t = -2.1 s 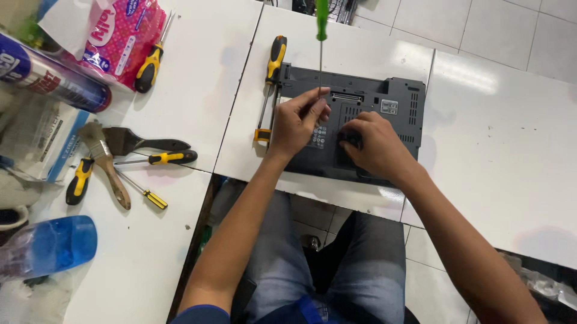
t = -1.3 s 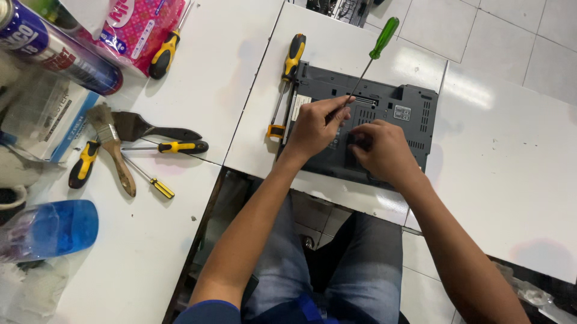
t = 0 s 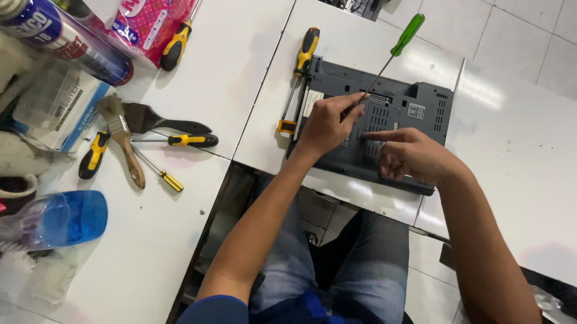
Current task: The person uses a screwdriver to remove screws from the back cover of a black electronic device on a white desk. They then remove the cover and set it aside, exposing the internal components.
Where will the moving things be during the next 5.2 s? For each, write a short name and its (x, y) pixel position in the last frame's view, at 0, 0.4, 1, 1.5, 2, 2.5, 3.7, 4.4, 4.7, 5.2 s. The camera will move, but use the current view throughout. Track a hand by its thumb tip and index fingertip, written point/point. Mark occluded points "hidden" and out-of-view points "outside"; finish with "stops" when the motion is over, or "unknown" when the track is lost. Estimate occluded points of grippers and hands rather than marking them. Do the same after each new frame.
green-handled screwdriver: (391, 58) (389, 57) (387, 56) (380, 86) (389, 97) (443, 125) (444, 129) (443, 128) (432, 120) (388, 107)
left hand: (363, 104)/(367, 94) (362, 103)/(366, 93) (361, 103)/(364, 93) (372, 117)/(377, 111) (376, 123)/(381, 119) (359, 115)/(372, 104) (359, 132)/(365, 130) (349, 120)/(363, 119) (351, 121)/(365, 120) (369, 132)/(373, 128)
right hand: (382, 153)/(371, 137) (378, 158)/(367, 136) (382, 158)/(362, 136) (386, 131)/(388, 109) (379, 133)/(386, 103) (423, 114)/(404, 129) (431, 121)/(414, 126) (425, 120)/(406, 131) (407, 116)/(397, 132) (379, 118)/(377, 119)

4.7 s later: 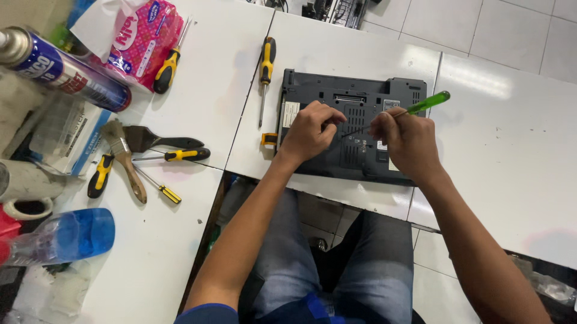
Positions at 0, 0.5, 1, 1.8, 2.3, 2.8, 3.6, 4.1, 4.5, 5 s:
green-handled screwdriver: (403, 113) (361, 106) (374, 100) (380, 93) (425, 109) (411, 118) (394, 115) (380, 112) (384, 110) (410, 118)
left hand: (331, 122)/(344, 120) (349, 131)/(353, 127) (356, 133)/(360, 121) (356, 127)/(362, 112) (338, 136)/(356, 112) (336, 138)/(349, 114) (332, 137)/(349, 113) (349, 134)/(355, 128) (345, 132)/(353, 126) (334, 136)/(351, 115)
right hand: (379, 113)/(372, 128) (351, 117)/(350, 118) (371, 92)/(370, 85) (388, 85)/(387, 82) (448, 98)/(443, 95) (430, 116)/(429, 109) (409, 111)/(409, 105) (390, 106)/(387, 95) (391, 100)/(394, 95) (426, 109)/(427, 107)

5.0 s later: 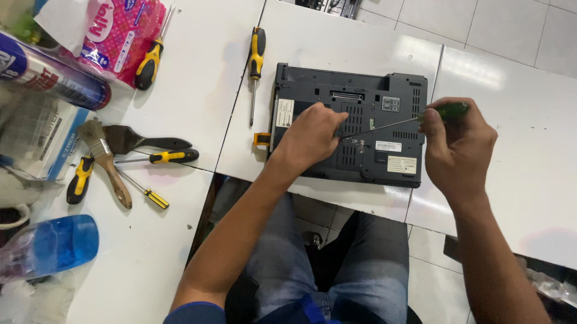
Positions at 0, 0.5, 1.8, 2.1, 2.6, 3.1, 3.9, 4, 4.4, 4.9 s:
green-handled screwdriver: (413, 120) (417, 136) (391, 143) (345, 144) (433, 149) (426, 165) (436, 168) (435, 169) (440, 163) (471, 140)
small black plastic piece: hidden hidden (275, 108) (249, 118) stops
left hand: (331, 135)/(348, 113) (330, 137)/(347, 113) (271, 109)/(273, 105) (243, 123)/(245, 116) (327, 150)/(337, 145) (347, 141)/(342, 143) (348, 137)/(342, 141) (359, 141)/(338, 137) (365, 145)/(363, 105) (361, 143)/(352, 140)
right hand: (430, 111)/(431, 109) (438, 130)/(437, 131) (417, 146)/(422, 143) (362, 149)/(366, 145) (459, 153)/(462, 155) (447, 171)/(451, 171) (461, 171)/(456, 174) (458, 171)/(453, 173) (466, 164)/(464, 167) (504, 141)/(505, 146)

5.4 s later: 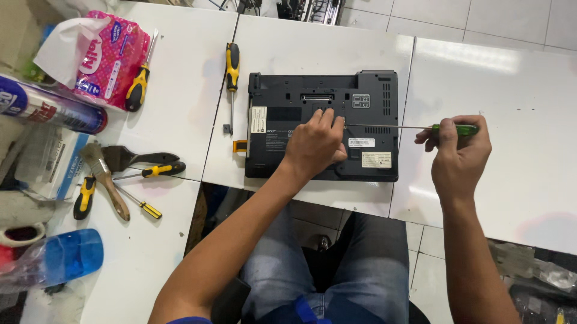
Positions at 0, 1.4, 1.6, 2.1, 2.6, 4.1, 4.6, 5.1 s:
green-handled screwdriver: (420, 128) (394, 134) (406, 131) (374, 110) (363, 115) (254, 115) (394, 126) (395, 128)
black vented cover panel: (323, 133) (307, 116) (300, 113) (301, 113) (314, 120) (188, 114) (186, 119) (186, 119)
left hand: (329, 141)/(331, 136) (310, 119)/(307, 88) (298, 110)/(301, 81) (298, 114)/(292, 87) (312, 126)/(309, 97) (200, 126)/(175, 109) (316, 133)/(308, 106) (312, 135)/(311, 111)
right hand: (447, 119)/(450, 125) (420, 130)/(420, 135) (439, 123)/(431, 129) (351, 86)/(349, 85) (341, 94)/(338, 93) (240, 117)/(229, 97) (370, 110)/(368, 93) (376, 118)/(374, 98)

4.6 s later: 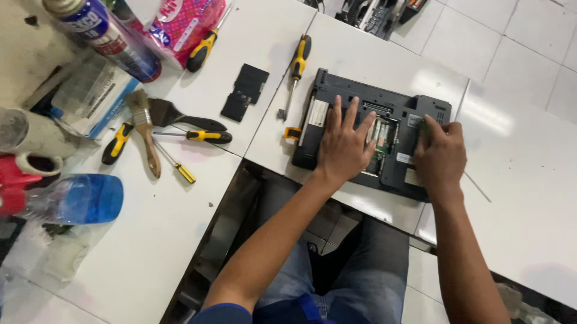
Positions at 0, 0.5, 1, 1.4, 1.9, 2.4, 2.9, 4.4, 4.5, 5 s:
green-handled screwdriver: (444, 153) (444, 156) (449, 157) (483, 153) (525, 212) (507, 220) (494, 213) (492, 199) (489, 195) (488, 194)
left hand: (372, 141)/(372, 114) (367, 141)/(372, 120) (372, 146)/(379, 126) (369, 146)/(377, 126) (386, 144)/(381, 130) (439, 187)/(444, 173) (441, 186)/(442, 176) (470, 208)/(470, 201) (472, 208)/(461, 201) (481, 213)/(472, 200)
right hand: (424, 133)/(426, 117) (426, 142)/(432, 123) (434, 144)/(439, 124) (507, 114)/(493, 113) (552, 203)/(534, 209) (532, 215)/(520, 219) (505, 204)/(501, 210) (495, 189)/(506, 181) (488, 189)/(508, 179) (499, 194)/(503, 184)

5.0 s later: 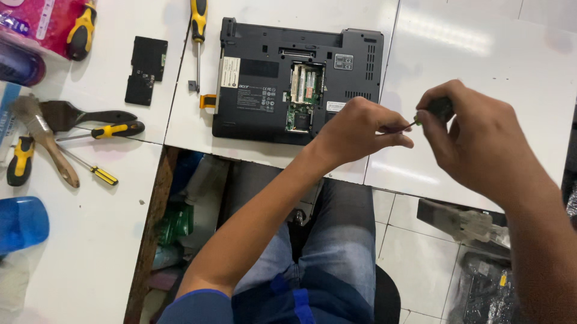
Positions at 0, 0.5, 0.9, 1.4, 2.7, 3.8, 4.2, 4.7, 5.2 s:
left hand: (413, 146)/(404, 134) (411, 139)/(408, 137) (409, 134)/(416, 129) (419, 142)/(412, 134) (417, 138)/(421, 129) (417, 148)/(402, 137) (416, 140)/(426, 132) (413, 141)/(424, 134) (420, 139)/(427, 129)
right hand: (421, 121)/(424, 108) (411, 122)/(437, 90) (413, 128)/(428, 100) (419, 122)/(426, 104) (427, 118)/(433, 105) (415, 129)/(431, 106) (428, 129)/(439, 107) (426, 131)/(437, 113) (427, 129)/(442, 106)

